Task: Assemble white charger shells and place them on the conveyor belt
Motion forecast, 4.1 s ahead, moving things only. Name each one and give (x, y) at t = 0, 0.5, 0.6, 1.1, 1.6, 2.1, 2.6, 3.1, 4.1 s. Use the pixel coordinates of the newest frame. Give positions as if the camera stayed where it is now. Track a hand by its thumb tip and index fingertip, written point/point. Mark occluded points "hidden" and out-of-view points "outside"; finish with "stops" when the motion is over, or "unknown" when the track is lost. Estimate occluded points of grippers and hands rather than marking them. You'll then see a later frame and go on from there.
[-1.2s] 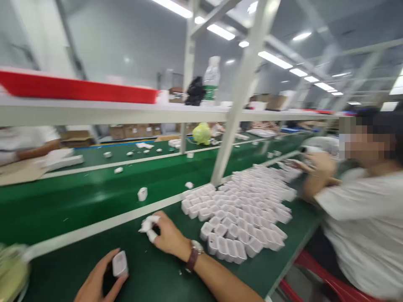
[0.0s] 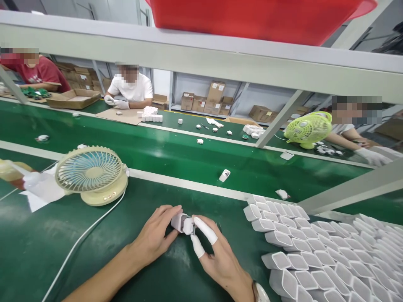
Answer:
left hand: (174, 226)/(181, 207) (175, 227)/(182, 208) (176, 228)/(182, 209) (179, 235)/(187, 212) (179, 231)/(186, 226) (179, 229)/(185, 227) (180, 230)/(183, 228) (180, 231)/(183, 228) (185, 236)/(183, 211)
right hand: (198, 236)/(195, 216) (197, 236)/(193, 216) (196, 236)/(193, 216) (192, 236)/(189, 218) (195, 235)/(186, 221) (200, 237)/(187, 219) (198, 238)/(185, 220) (193, 236)/(184, 223) (187, 239)/(186, 218)

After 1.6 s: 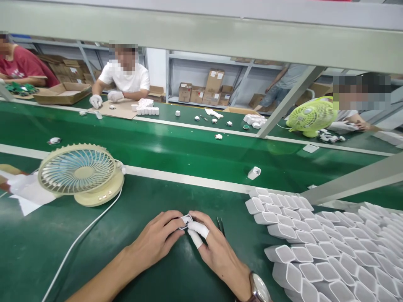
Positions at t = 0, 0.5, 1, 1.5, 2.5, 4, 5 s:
white charger shell: (185, 221) (186, 217) (184, 219) (183, 226) (183, 230) (186, 230) (181, 233)
left hand: (179, 229)/(186, 224) (179, 227)/(185, 225) (180, 228)/(183, 225) (180, 230)/(183, 226) (184, 236)/(182, 208) (185, 241)/(185, 209) (183, 230)/(183, 214)
right hand: (196, 233)/(185, 219) (201, 233)/(187, 216) (199, 235)/(184, 218) (194, 234)/(183, 221) (187, 239)/(186, 216) (191, 232)/(186, 212) (188, 234)/(180, 215)

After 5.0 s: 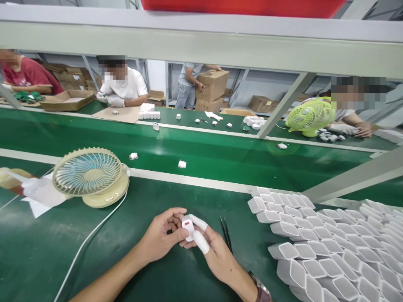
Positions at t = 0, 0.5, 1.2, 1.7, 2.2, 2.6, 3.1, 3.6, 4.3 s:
white charger shell: (188, 229) (184, 217) (193, 178) (205, 167) stops
white charger shell: hidden hidden hidden hidden (239, 195) (177, 209) (179, 221) stops
charger circuit insert: (133, 156) (133, 156) (133, 156) (133, 156) (133, 156) (133, 156) (133, 156) (161, 173) hidden
left hand: (189, 229)/(187, 213) (178, 219)/(181, 215) (184, 177)/(184, 171) (238, 193)/(247, 185) (241, 197)/(240, 196) (177, 210)/(179, 214) (177, 231)/(180, 231) (175, 230)/(178, 229) (177, 225)/(179, 202)
right hand: (194, 232)/(185, 214) (204, 222)/(198, 208) (208, 216)/(205, 211) (207, 218)/(204, 210) (211, 216)/(204, 210) (209, 213)/(203, 206) (190, 179)/(185, 167) (185, 169)/(183, 164) (203, 227)/(202, 204)

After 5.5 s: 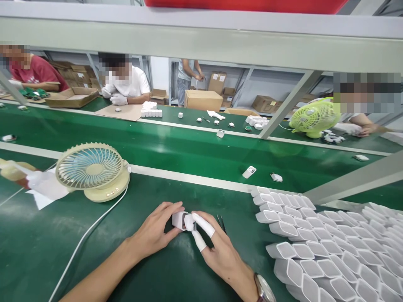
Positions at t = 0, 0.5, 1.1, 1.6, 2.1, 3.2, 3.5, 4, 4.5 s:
white charger shell: (179, 220) (181, 222) (187, 225) (187, 224) (187, 225) (185, 227) (185, 228) (186, 225) (175, 206)
left hand: (178, 226)/(182, 202) (180, 228)/(184, 204) (182, 235)/(188, 218) (180, 231)/(184, 229) (181, 229)/(187, 228) (186, 232)/(184, 211) (186, 229)/(184, 211) (185, 223)/(188, 214) (173, 203)/(175, 195)
right hand: (201, 232)/(193, 212) (200, 233)/(188, 214) (195, 232)/(189, 221) (196, 234)/(186, 221) (196, 235)/(185, 220) (187, 238)/(185, 222) (188, 238)/(185, 222) (190, 234)/(187, 218) (227, 229)/(217, 229)

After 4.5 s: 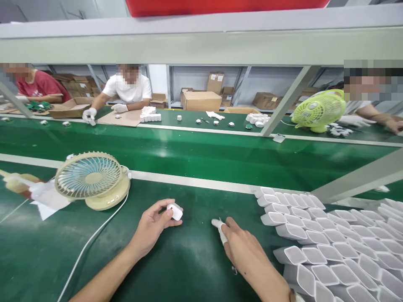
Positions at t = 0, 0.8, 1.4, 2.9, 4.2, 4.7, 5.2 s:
white charger shell: (175, 211) (176, 214) (183, 226) (184, 227) (187, 226) (188, 225) (203, 193)
black tweezers: (224, 231) (217, 211) (209, 236) (212, 226) (217, 217) stops
left hand: (173, 209)/(175, 200) (178, 218)/(176, 200) (186, 232)/(183, 213) (182, 226)/(183, 216) (183, 236)/(188, 233) (179, 225)/(181, 219) (197, 192)/(193, 180)
right hand: (231, 233)/(220, 234) (211, 221)/(204, 220) (204, 239)/(200, 230) (217, 225)/(204, 212) (205, 242)/(189, 232) (203, 233)/(196, 220) (197, 237)/(198, 229)

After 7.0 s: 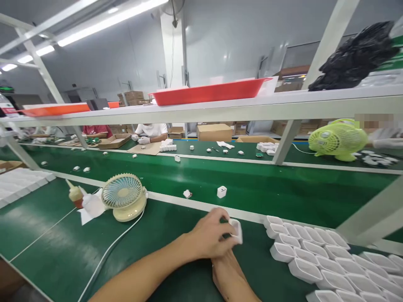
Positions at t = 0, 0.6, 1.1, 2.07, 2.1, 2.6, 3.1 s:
white charger shell: (236, 231) (186, 231) stops
charger circuit insert: (187, 194) (187, 194) (197, 195) (186, 226) stops
left hand: (238, 241)/(235, 236) (185, 237)/(189, 229) (186, 241)/(191, 219) (187, 239)/(189, 216) stops

